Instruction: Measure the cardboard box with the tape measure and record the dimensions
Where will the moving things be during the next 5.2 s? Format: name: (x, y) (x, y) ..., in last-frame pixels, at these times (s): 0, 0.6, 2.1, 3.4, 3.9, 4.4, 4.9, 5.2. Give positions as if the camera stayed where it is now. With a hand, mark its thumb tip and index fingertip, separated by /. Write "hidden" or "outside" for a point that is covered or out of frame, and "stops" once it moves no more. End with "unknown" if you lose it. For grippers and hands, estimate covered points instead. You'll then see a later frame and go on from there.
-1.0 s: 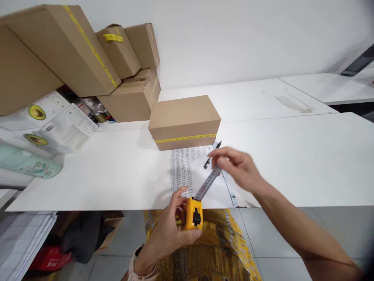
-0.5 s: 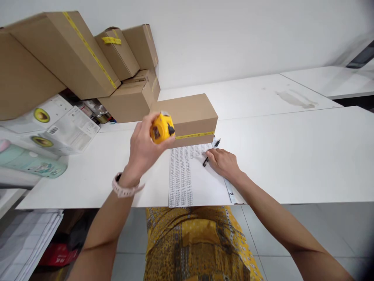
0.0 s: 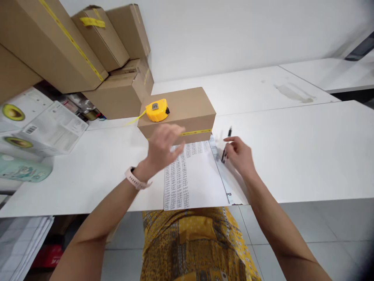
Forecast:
black and white pen: (227, 145) (229, 146) (218, 146) (218, 144) (219, 143) stops
left hand: (183, 142)/(183, 126) (199, 178)/(194, 151) (196, 174)/(196, 160) stops
right hand: (227, 146)/(223, 142) (236, 133)/(217, 144) (200, 150)/(207, 154) (202, 149)/(208, 153) stops

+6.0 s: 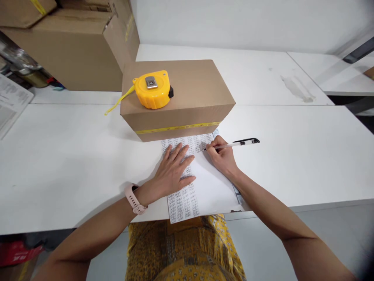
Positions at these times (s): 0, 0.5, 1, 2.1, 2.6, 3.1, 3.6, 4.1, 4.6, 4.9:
yellow tape measure: (153, 89) (153, 89) (153, 88) (46, 92) (88, 83) (99, 81) (95, 84) (175, 167) (183, 129) (183, 142)
black and white pen: (232, 144) (239, 153) (251, 169) stops
left hand: (193, 176)/(193, 158) (191, 169)/(191, 158) (168, 97)/(151, 69) (41, 61)/(48, 79) (87, 65)/(85, 74) (97, 61)/(96, 73) (88, 66)/(93, 76) (181, 175)/(192, 178) (191, 111)/(207, 130) (192, 125)/(207, 143)
right hand: (207, 146)/(214, 150) (240, 139)/(229, 134) (244, 135)/(238, 126) (257, 70)/(270, 76) (210, 74)/(215, 76) (210, 75)/(212, 83) (221, 58)/(224, 72) (176, 60)/(182, 71) (182, 55)/(177, 61) (181, 56)/(175, 58)

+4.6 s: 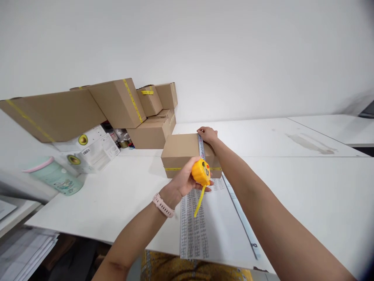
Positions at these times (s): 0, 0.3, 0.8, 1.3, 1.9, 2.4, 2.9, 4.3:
yellow tape measure: (201, 173) (201, 183) (202, 181) (174, 177) (159, 181) (156, 164) (197, 212) (206, 230)
cardboard box with yellow tape stripe: (190, 155) (190, 155) (190, 155) (195, 154) (193, 155) (203, 150) stops
left hand: (200, 158)/(209, 168) (200, 165)/(209, 176) (200, 164)/(210, 175) (179, 169)/(176, 166) (161, 174)/(160, 171) (156, 158)/(157, 154) (199, 204)/(197, 191) (210, 220)/(209, 211)
right hand: (199, 131)/(197, 133) (199, 131)/(196, 132) (198, 132)/(196, 135) (213, 126)/(209, 132) (225, 141)/(223, 139) (221, 131)/(223, 127) (222, 132)/(222, 135) (216, 134)/(205, 131)

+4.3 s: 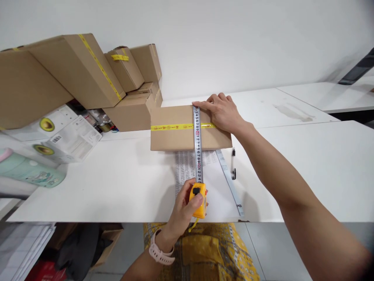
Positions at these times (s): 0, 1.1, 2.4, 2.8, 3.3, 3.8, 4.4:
yellow tape measure: (198, 200) (198, 258) (181, 129) (183, 126) (180, 126) stops
cardboard box with yellow tape stripe: (190, 128) (189, 158) (190, 135) stops
black and white pen: (233, 164) (233, 164) (233, 164) (233, 164) (235, 162) (223, 151) (216, 149)
left hand: (202, 192)/(201, 184) (199, 273)/(195, 219) (194, 148)/(186, 124) (196, 144)/(188, 120) (221, 202)/(222, 176) (221, 197)/(221, 176) (226, 195)/(223, 174)
right hand: (206, 106)/(193, 104) (261, 183)/(253, 190) (208, 209)/(203, 199) (214, 212)/(207, 205) (234, 156)/(234, 153) (232, 153)/(230, 165) (212, 158)/(218, 161)

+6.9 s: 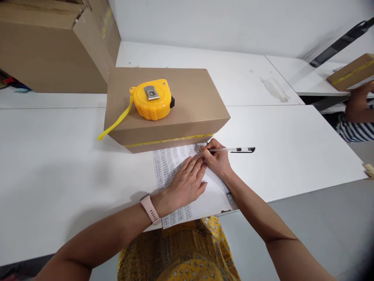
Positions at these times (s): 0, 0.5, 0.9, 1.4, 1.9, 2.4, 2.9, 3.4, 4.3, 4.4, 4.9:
black and white pen: (228, 150) (227, 150) (232, 149) (232, 142) (228, 144) (227, 144) (227, 144) (228, 144) (229, 144) (228, 144) (246, 143)
right hand: (201, 147)/(208, 152) (200, 148)/(208, 153) (202, 146)/(209, 150) (204, 146)/(210, 149) (202, 149)/(208, 149) (202, 149)/(207, 149) (202, 150)/(207, 151) (203, 149)/(208, 150) (203, 148)/(208, 150) (203, 148)/(209, 149) (216, 140)/(220, 145)

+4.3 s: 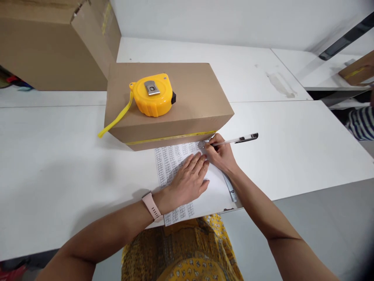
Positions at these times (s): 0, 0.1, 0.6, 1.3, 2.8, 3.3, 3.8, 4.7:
yellow tape measure: (153, 95) (153, 95) (153, 95) (153, 95) outside (28, 94) (67, 89) (155, 202)
black and white pen: (232, 141) (231, 141) (250, 140) (211, 144) stops
left hand: (210, 180)/(207, 162) (210, 180)/(207, 162) (209, 179)/(207, 162) (171, 127)/(159, 97) outside (14, 68)/(40, 82) (54, 62)/(75, 79) (154, 253)/(172, 199)
right hand: (205, 146)/(211, 147) (205, 146)/(211, 147) (219, 138)/(223, 142) (231, 137)/(225, 124) (240, 68)/(243, 81) (214, 79)/(217, 89) (204, 77)/(198, 95) (195, 38)/(195, 66)

